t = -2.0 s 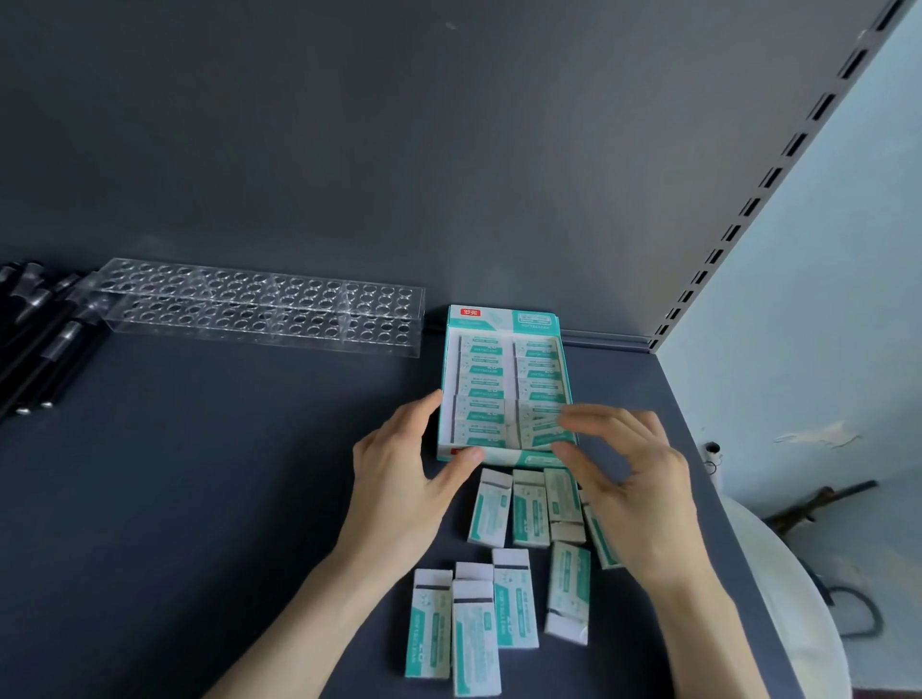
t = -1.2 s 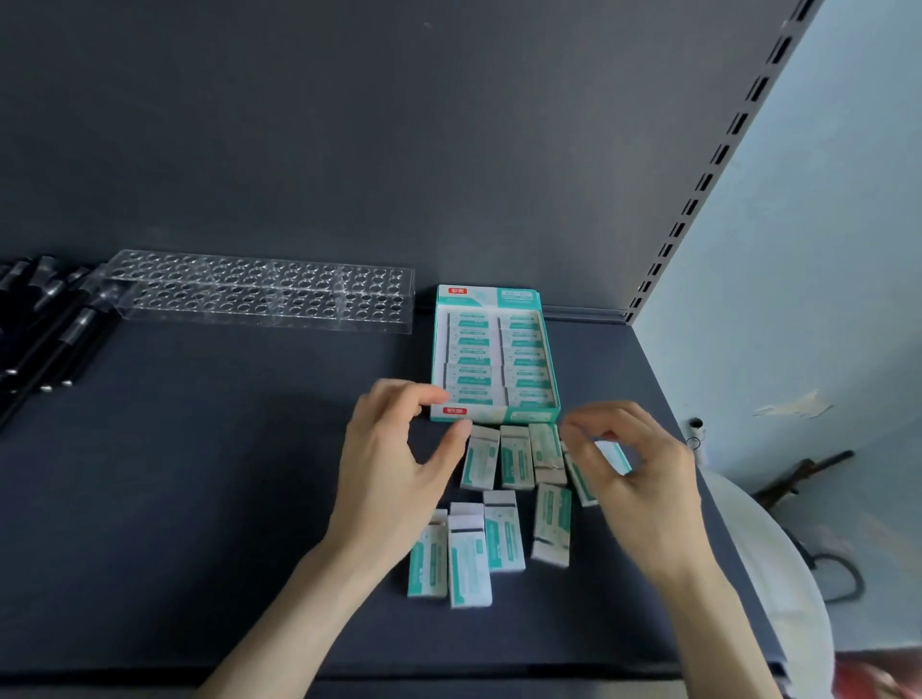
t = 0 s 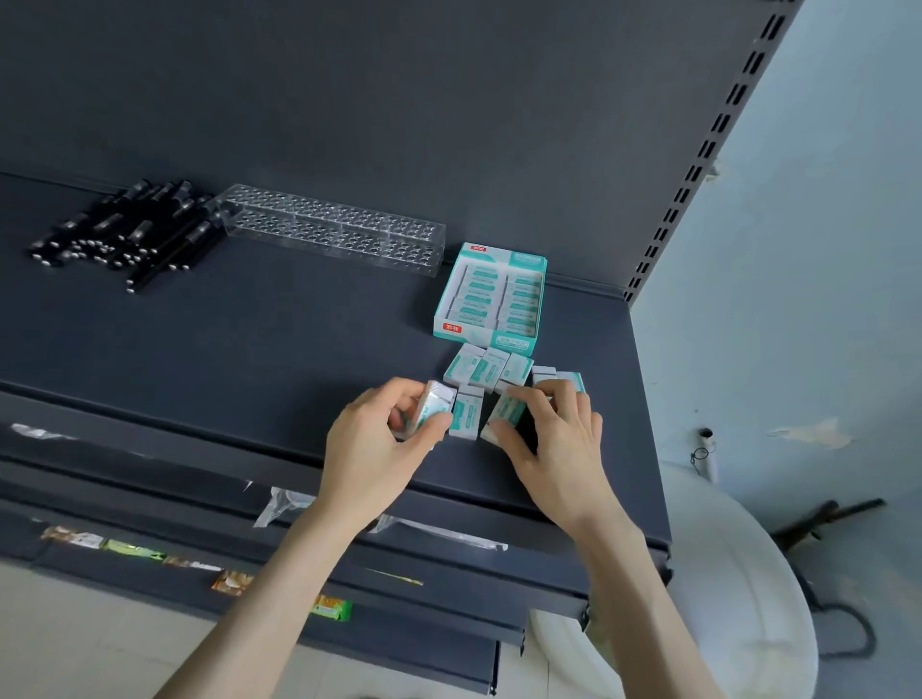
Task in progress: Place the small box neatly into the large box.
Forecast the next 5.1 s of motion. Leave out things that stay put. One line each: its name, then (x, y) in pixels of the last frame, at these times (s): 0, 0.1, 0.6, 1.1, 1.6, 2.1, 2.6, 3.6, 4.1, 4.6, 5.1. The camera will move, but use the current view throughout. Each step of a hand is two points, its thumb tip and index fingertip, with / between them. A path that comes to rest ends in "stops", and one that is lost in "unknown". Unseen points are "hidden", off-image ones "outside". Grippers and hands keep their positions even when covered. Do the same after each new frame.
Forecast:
small white and teal box: (504, 417) (503, 416) (502, 428) (517, 428) (490, 293) (491, 267) (479, 268) stops
small white and teal box: (431, 408) (432, 408) (428, 409) (421, 395) (429, 280) (424, 255) (428, 253) (470, 254) (486, 265) (523, 266) (526, 271)
left hand: (444, 415)/(434, 402) (444, 415)/(436, 402) (439, 414)/(434, 399) (433, 394)/(421, 395) (466, 280)/(464, 292) (429, 246)/(435, 249) (434, 244)/(441, 249) (458, 251)/(452, 252) (469, 269)/(471, 258) (491, 311)/(457, 249) (489, 308)/(464, 257)
right hand: (495, 417)/(507, 386) (496, 415)/(506, 384) (474, 434)/(496, 400) (488, 426)/(511, 422) (492, 301)/(479, 276) (503, 274)/(501, 261) (494, 274)/(489, 266) (472, 276)/(480, 253) (492, 282)/(496, 265) (535, 274)/(535, 261) (532, 276)/(531, 270)

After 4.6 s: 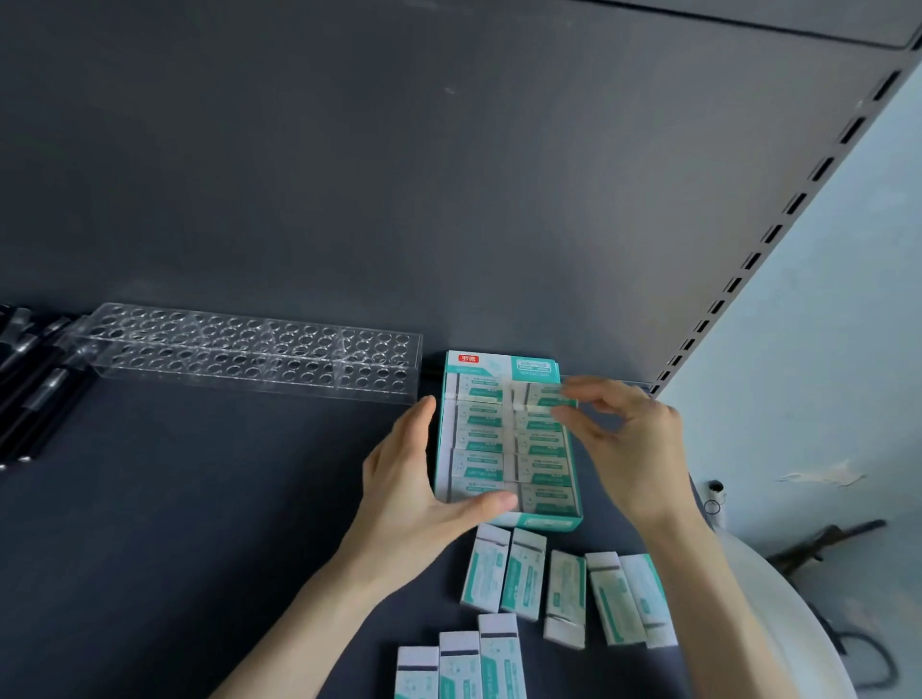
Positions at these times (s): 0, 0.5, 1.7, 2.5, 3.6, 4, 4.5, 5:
small white and teal box: (566, 598) (566, 598) (566, 593) (522, 472) (476, 411) stops
small white and teal box: (486, 568) (486, 568) (487, 562) (443, 478) (411, 408) (428, 415) (470, 422) (534, 408)
left hand: (518, 496)/(449, 384) (520, 504)/(459, 391) (518, 588)/(482, 543) (490, 467)/(495, 508) (423, 396)/(426, 396) (433, 403)/(429, 383) (462, 418)/(444, 408) (496, 475)/(451, 386)
right hand: (558, 406)/(556, 387) (546, 395)/(543, 385) (548, 595)/(563, 554) (537, 465)/(530, 455) (492, 423)/(487, 409) (488, 418)/(487, 403) (504, 423)/(492, 418) (549, 423)/(540, 409)

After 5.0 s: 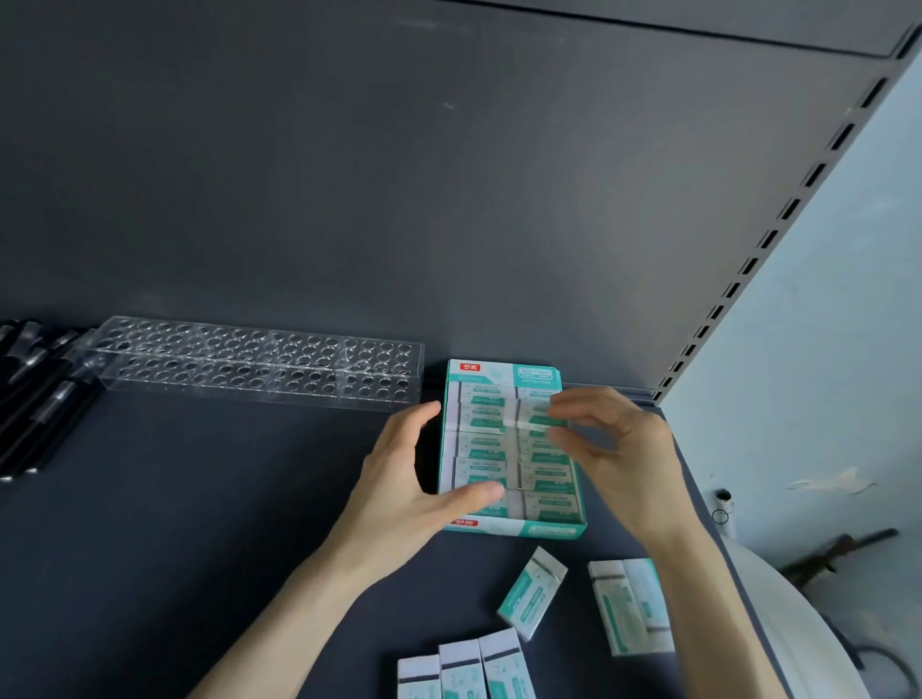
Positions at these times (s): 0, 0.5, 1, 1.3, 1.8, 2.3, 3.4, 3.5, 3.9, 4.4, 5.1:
small white and teal box: (651, 604) (651, 604) (651, 604) (652, 606) (653, 610) (663, 637) (506, 431) (508, 416) (498, 384) (486, 424) (476, 440)
small white and teal box: (533, 592) (533, 592) (533, 592) (533, 592) (541, 596) (546, 611) (428, 426) (436, 418) (412, 403) (422, 427) (418, 430)
left hand: (499, 482)/(453, 394) (514, 526)/(485, 403) (519, 531)/(485, 409) (525, 567)/(481, 514) (548, 615)/(520, 577) (552, 631)/(540, 615) (468, 435)/(476, 444) (472, 425)/(482, 439) (449, 396)/(457, 410) (457, 428)/(458, 441) (425, 406)/(445, 402)
right hand: (551, 430)/(542, 415) (554, 432)/(540, 423) (553, 437)/(546, 417) (608, 521)/(599, 514) (614, 612)/(619, 555) (631, 631)/(644, 587) (506, 444)/(511, 405) (506, 432)/(509, 384) (508, 387)/(490, 376) (497, 442)/(500, 414) (493, 449)/(486, 441)

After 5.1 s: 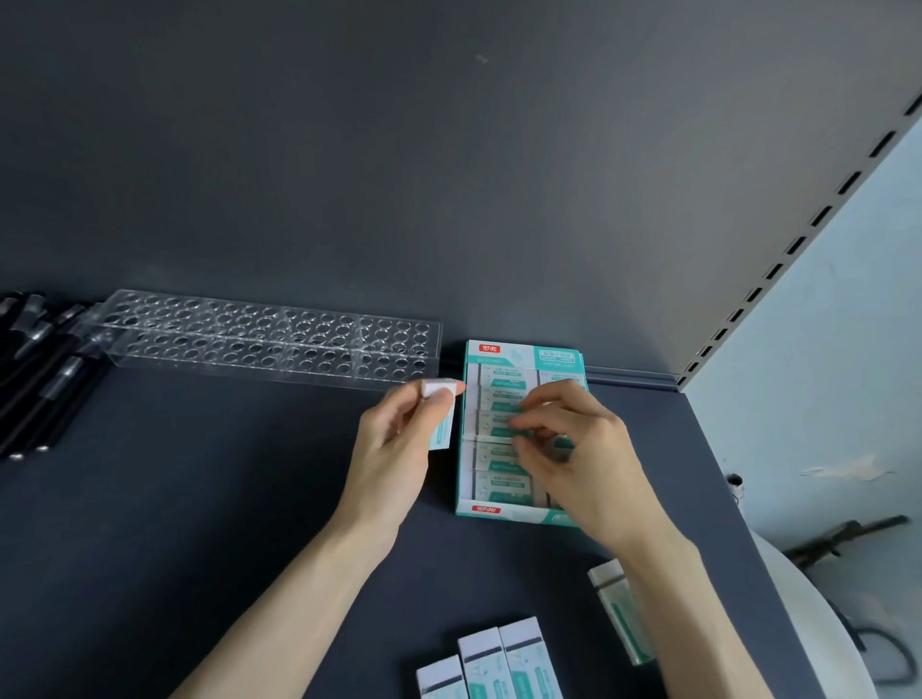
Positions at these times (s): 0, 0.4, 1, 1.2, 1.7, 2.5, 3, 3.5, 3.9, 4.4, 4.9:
small white and teal box: (438, 414) (468, 410) (501, 423) (513, 424) (562, 432) stops
small white and teal box: (622, 614) (622, 614) (622, 614) (622, 614) (622, 614) (622, 614) (627, 607) (636, 627) (611, 580) (513, 449) (507, 450)
small white and teal box: (530, 660) (530, 660) (530, 660) (530, 660) (530, 660) (530, 660) (530, 660) (545, 664) (482, 569) (423, 425) (422, 418)
left hand: (447, 390)/(467, 385) (462, 399)/(466, 388) (477, 412)/(480, 403) (492, 421)/(487, 414) (542, 514)/(517, 416) (538, 520)/(497, 402) outside/(522, 621) outside/(540, 637) (528, 596)/(527, 583) (476, 436)/(457, 437) (423, 389)/(440, 397)
right hand: (515, 435)/(507, 427) (516, 413)/(510, 402) (519, 430)/(526, 397) (523, 447)/(525, 418) (577, 442)/(577, 426) (584, 460)/(583, 450) (623, 639)/(634, 587) (643, 653)/(632, 612) (621, 608)/(634, 597) (534, 475)/(531, 460) (520, 470)/(519, 451)

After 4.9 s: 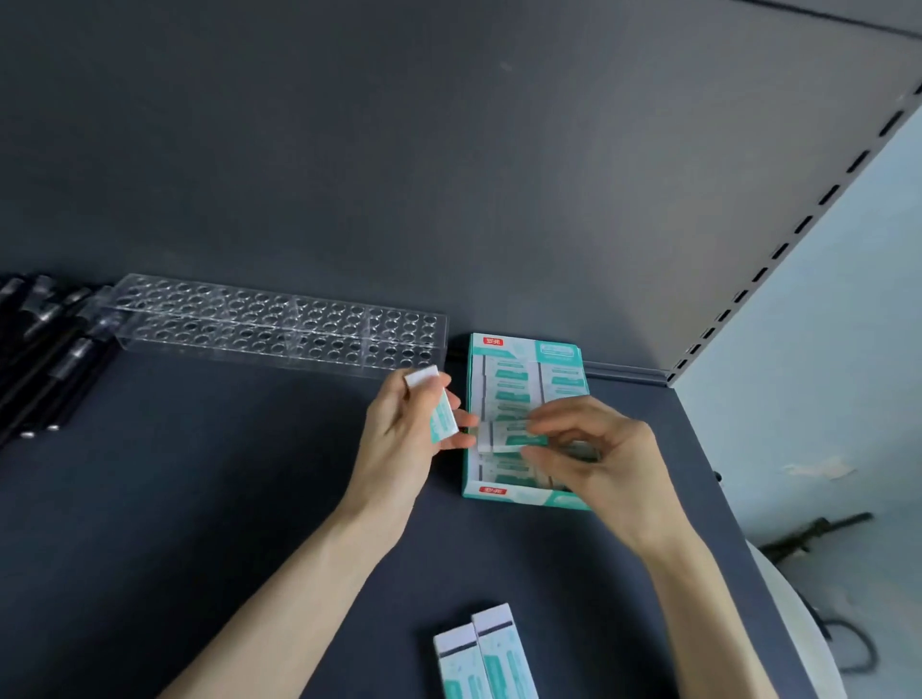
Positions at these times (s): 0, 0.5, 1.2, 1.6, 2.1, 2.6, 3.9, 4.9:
small white and teal box: (434, 404) (463, 403) (561, 425) (575, 443) stops
small white and teal box: (504, 653) (504, 653) (504, 653) (504, 653) (504, 653) (504, 653) (542, 487) (505, 468)
small white and teal box: (460, 663) (460, 663) (460, 663) (460, 663) (460, 663) (460, 663) (464, 464) (455, 443)
left hand: (436, 376)/(452, 384) (458, 388)/(465, 380) (517, 449)/(489, 399) (538, 484)/(502, 397) (534, 484)/(495, 390) (510, 601)/(472, 537) (509, 466)/(503, 492) (458, 416)/(469, 409)
right hand: (525, 455)/(525, 436) (521, 447)/(510, 436) (576, 439)/(581, 414) (586, 453)/(577, 441) (582, 450)/(571, 447) (549, 574)/(547, 579) (546, 517)/(557, 474) (520, 481)/(517, 460)

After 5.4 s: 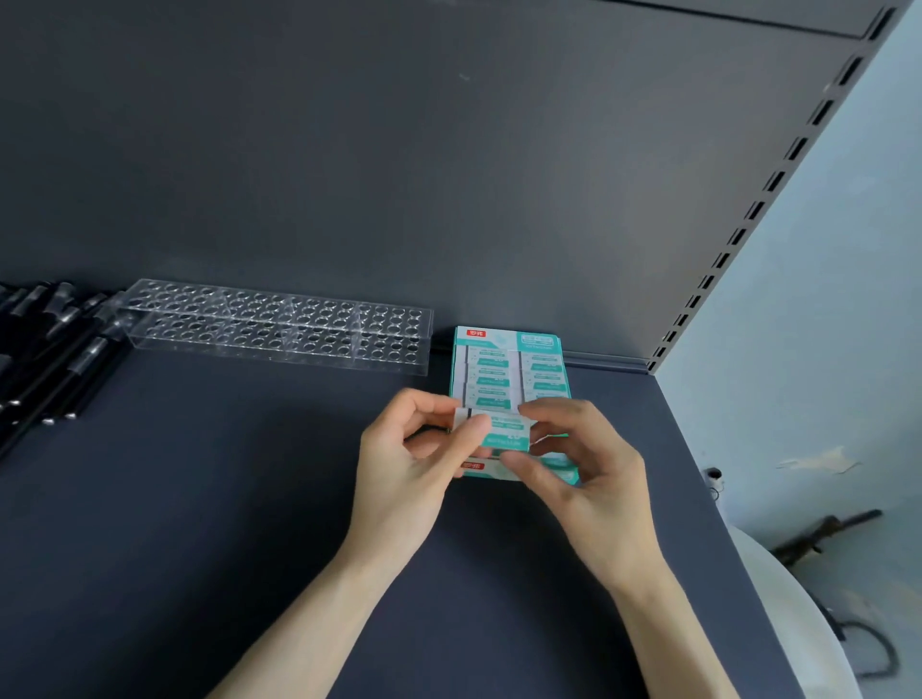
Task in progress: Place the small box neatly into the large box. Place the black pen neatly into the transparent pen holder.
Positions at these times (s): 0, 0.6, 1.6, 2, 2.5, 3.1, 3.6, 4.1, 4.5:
small white and teal box: (493, 429) (560, 447) (555, 448) hidden hidden hidden hidden hidden hidden
black pen: hidden hidden hidden hidden hidden hidden (34, 331) outside outside
left hand: (485, 422)/(464, 414) (498, 452)/(469, 387) (496, 454)/(493, 409) (366, 421)/(371, 395) outside outside outside outside outside
right hand: (507, 451)/(518, 408) (574, 457)/(571, 435) (540, 474)/(535, 441) (469, 419)/(468, 393) outside outside (12, 315)/(60, 295) outside outside/(4, 227)

